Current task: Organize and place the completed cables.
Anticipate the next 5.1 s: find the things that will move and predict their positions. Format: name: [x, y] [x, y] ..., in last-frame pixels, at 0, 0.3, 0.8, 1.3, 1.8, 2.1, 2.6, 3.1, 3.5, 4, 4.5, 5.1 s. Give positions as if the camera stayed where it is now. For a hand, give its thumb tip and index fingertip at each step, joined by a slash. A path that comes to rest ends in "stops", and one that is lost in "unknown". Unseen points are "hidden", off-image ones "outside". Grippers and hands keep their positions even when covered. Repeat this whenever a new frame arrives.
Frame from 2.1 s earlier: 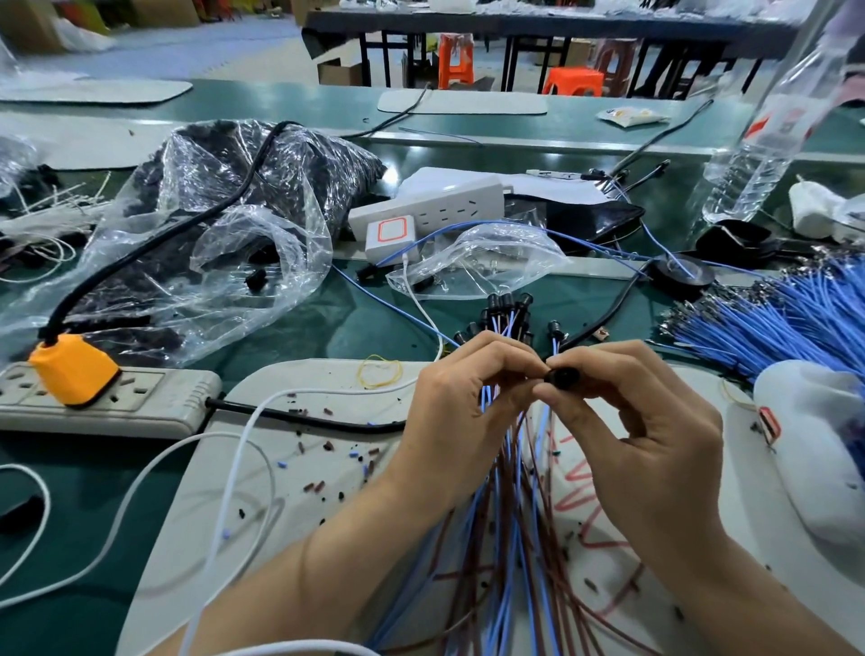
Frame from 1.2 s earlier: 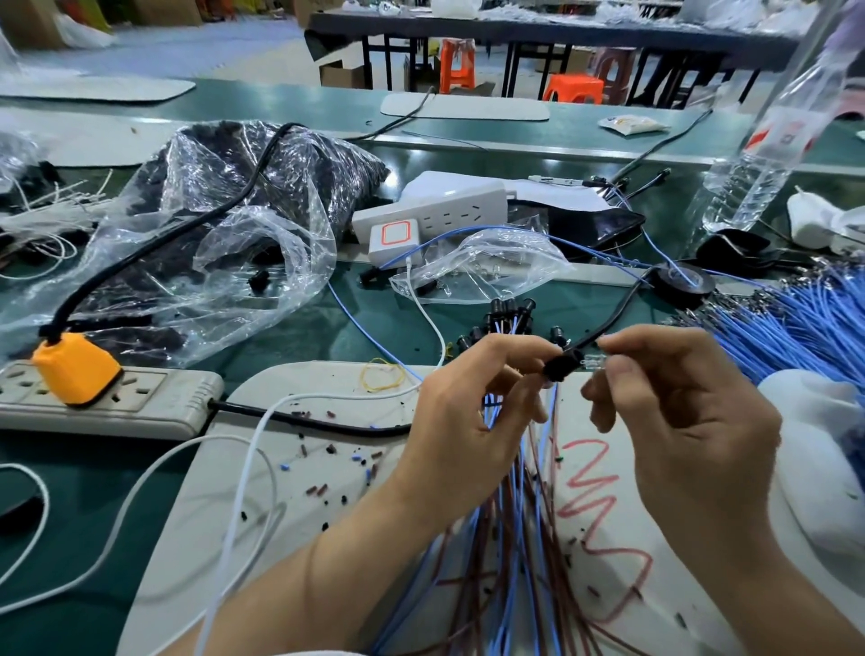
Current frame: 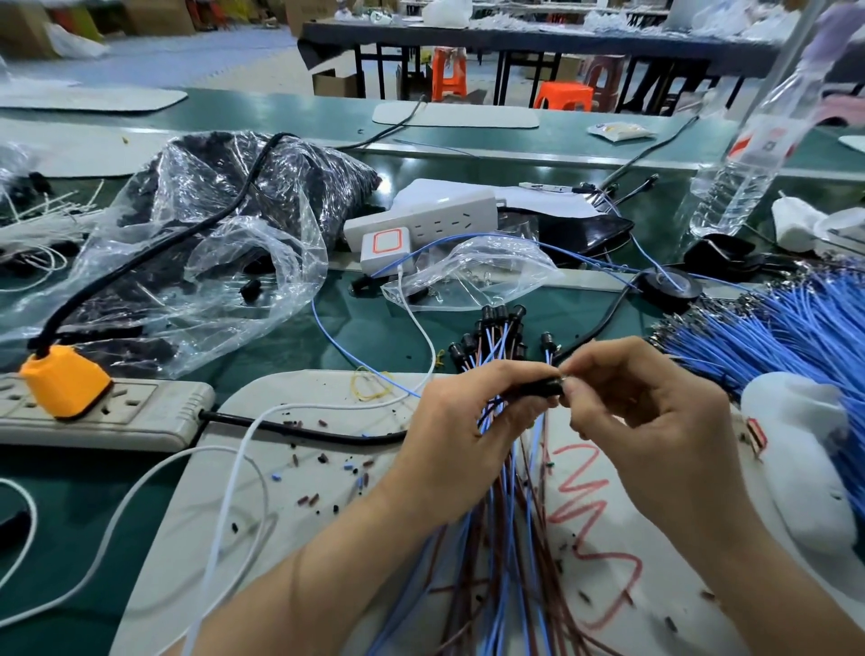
assembled cable with black socket: [538, 388] [544, 400] [544, 415] [545, 393] [533, 390] [525, 377] [526, 384] [532, 395] [537, 405] [541, 408] [541, 396] [527, 408]
left hand: [537, 393]/[554, 368] [549, 405]/[559, 386] [546, 424]/[556, 407] [547, 397]/[553, 385] [535, 394]/[544, 388] [519, 385]/[531, 370] [523, 392]/[528, 370] [525, 404]/[529, 381] [538, 414]/[541, 392] [542, 430]/[549, 407] [548, 412]/[547, 392] [535, 421]/[540, 395]
right hand: [554, 383]/[559, 377] [570, 386]/[566, 390] [568, 414]/[568, 420] [561, 392]/[561, 396] [590, 375]/[589, 383] [582, 368]/[569, 358] [553, 384]/[551, 376] [552, 401]/[550, 395] [555, 404]/[548, 398] [560, 404]/[535, 394] [563, 383]/[548, 388] [549, 401]/[543, 409]

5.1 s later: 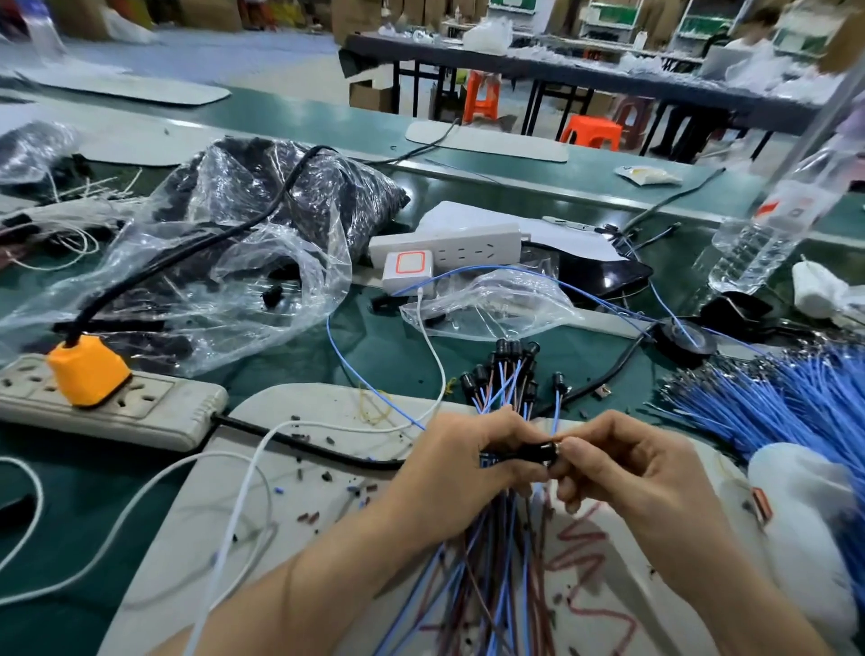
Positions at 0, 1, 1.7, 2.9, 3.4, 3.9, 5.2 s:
assembled cable with black socket: [537, 453] [551, 448] [782, 274] [529, 442] hidden hidden hidden
small black socket housing: hidden hidden hidden hidden [542, 373] [527, 395] [533, 400]
left hand: [543, 467]/[550, 441] [554, 456]/[564, 428] [552, 326]/[586, 327] [290, 295]/[284, 292] [523, 384]/[572, 366] [511, 399]/[554, 390] [522, 403]/[562, 399]
right hand: [561, 451]/[553, 457] [570, 452]/[512, 432] outside [540, 380]/[553, 393] [651, 368]/[646, 366] [798, 374]/[779, 370] outside

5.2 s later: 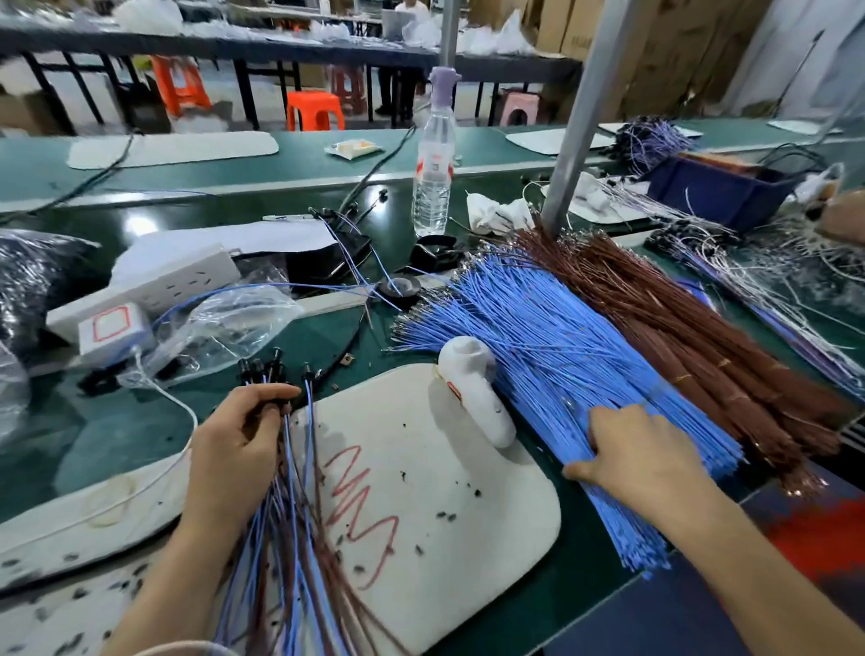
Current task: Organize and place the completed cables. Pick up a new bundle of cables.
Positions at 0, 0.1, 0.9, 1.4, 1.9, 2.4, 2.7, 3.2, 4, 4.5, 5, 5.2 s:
bundle of blue wires: [547, 399] [550, 402] [530, 189] [254, 373] outside outside stops
bundle of brown wires: hidden hidden hidden hidden hidden hidden hidden hidden [678, 319] [696, 323] [737, 136] [661, 25]
small black socket housing: [277, 402] [277, 403] [449, 390] hidden hidden hidden hidden hidden hidden [266, 373] [295, 399] [297, 404]
left hand: [272, 408]/[298, 389] [270, 407]/[296, 388] [426, 303]/[511, 358] unknown
right hand: [555, 466]/[591, 441] [558, 467]/[593, 445] [544, 192]/[548, 158] unknown

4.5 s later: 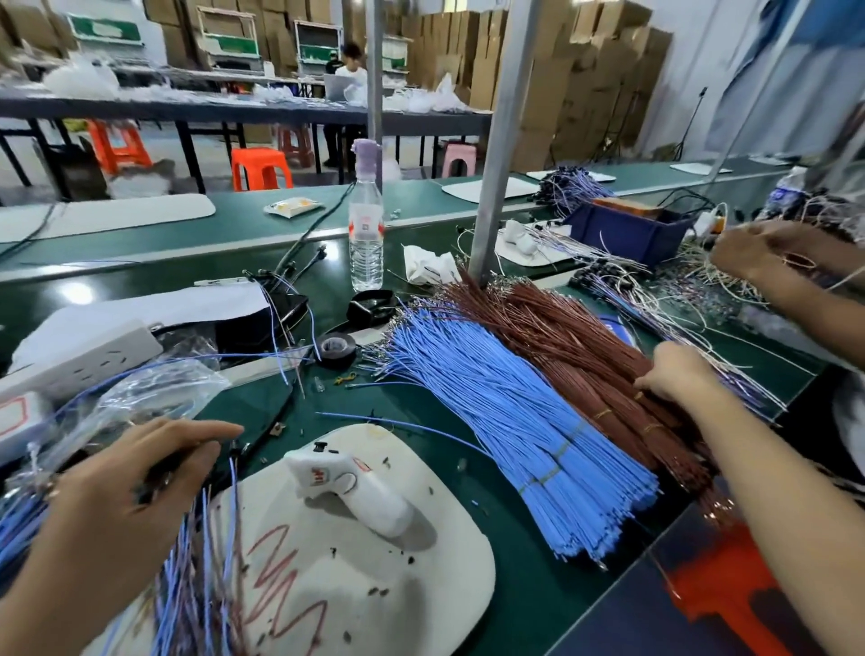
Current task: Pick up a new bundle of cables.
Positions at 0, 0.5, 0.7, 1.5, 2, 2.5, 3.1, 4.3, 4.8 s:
bundle of brown wires: [615, 358] [611, 201] [523, 120] [384, 414] stops
small black socket housing: [165, 469] [201, 492] [201, 498] hidden hidden hidden hidden hidden [168, 501]
single blue wire: hidden hidden hidden hidden hidden hidden outside [181, 449] [309, 445]
left hand: [199, 443]/[231, 424] [253, 480]/[278, 484] [255, 482]/[284, 478] [90, 520]/[122, 485] [106, 503]/[98, 466] outside outside outside [176, 513]/[181, 489]
right hand: [632, 382]/[659, 378] [620, 222]/[660, 200] [556, 166]/[597, 141] [503, 410]/[476, 393] [398, 389]/[396, 386] [349, 404]/[349, 403] outside [177, 425]/[134, 455] [264, 442]/[227, 473]

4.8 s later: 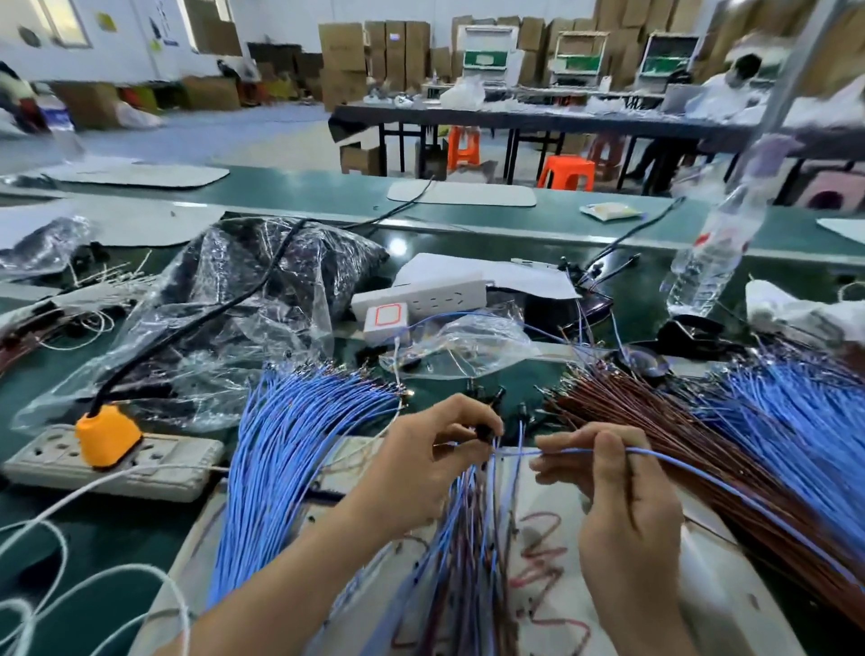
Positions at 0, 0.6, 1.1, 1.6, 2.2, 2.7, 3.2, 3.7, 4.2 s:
small black socket housing: [485, 431] [495, 448] [494, 457] [503, 470] [531, 459] [666, 419] [545, 476] [535, 475] [533, 475]
single blue wire: [662, 457] [641, 487] [633, 503] [642, 516] [641, 488] [571, 385] [446, 420] [430, 420] [426, 424]
left hand: [484, 445]/[502, 428] [497, 459]/[507, 441] [499, 470]/[509, 450] [505, 481]/[524, 457] [503, 471]/[510, 463] [389, 379]/[379, 359] [525, 479]/[553, 441] [513, 477]/[529, 463] [512, 475]/[532, 461]
right hand: [607, 428]/[563, 437] [618, 458]/[573, 450] [595, 463]/[550, 458] [580, 461]/[533, 462] [514, 461]/[509, 440] [684, 416]/[675, 418] [522, 473]/[529, 457] [513, 478]/[527, 461] [513, 477]/[522, 457]

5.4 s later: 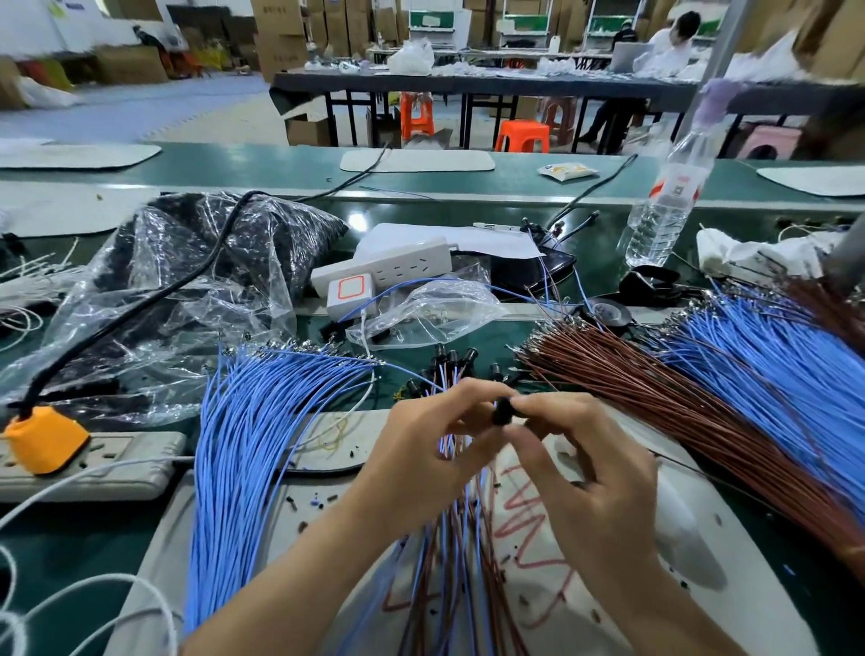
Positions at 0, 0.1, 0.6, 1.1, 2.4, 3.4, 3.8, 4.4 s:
small black socket housing: [501, 410] [475, 377] [422, 348] [444, 357] [563, 199] [496, 404] [500, 412] [500, 412]
single blue wire: [419, 377] [408, 368] hidden hidden [537, 338] [428, 373] [436, 365] [436, 364]
single brown wire: hidden hidden hidden [719, 341] [482, 165] [686, 316] [686, 320] [685, 329]
left hand: [506, 426]/[514, 388] [484, 395]/[490, 374] [436, 360]/[442, 354] [453, 366]/[458, 362] [566, 232]/[580, 222] [492, 414]/[513, 395] [494, 421]/[516, 392] [502, 419]/[523, 379]
right hand: [513, 421]/[513, 399] [571, 382]/[566, 368] [649, 454]/[657, 457] [719, 333]/[720, 337] [659, 372]/[675, 321] [623, 332]/[601, 343] [591, 347]/[575, 351] [568, 358]/[547, 361]

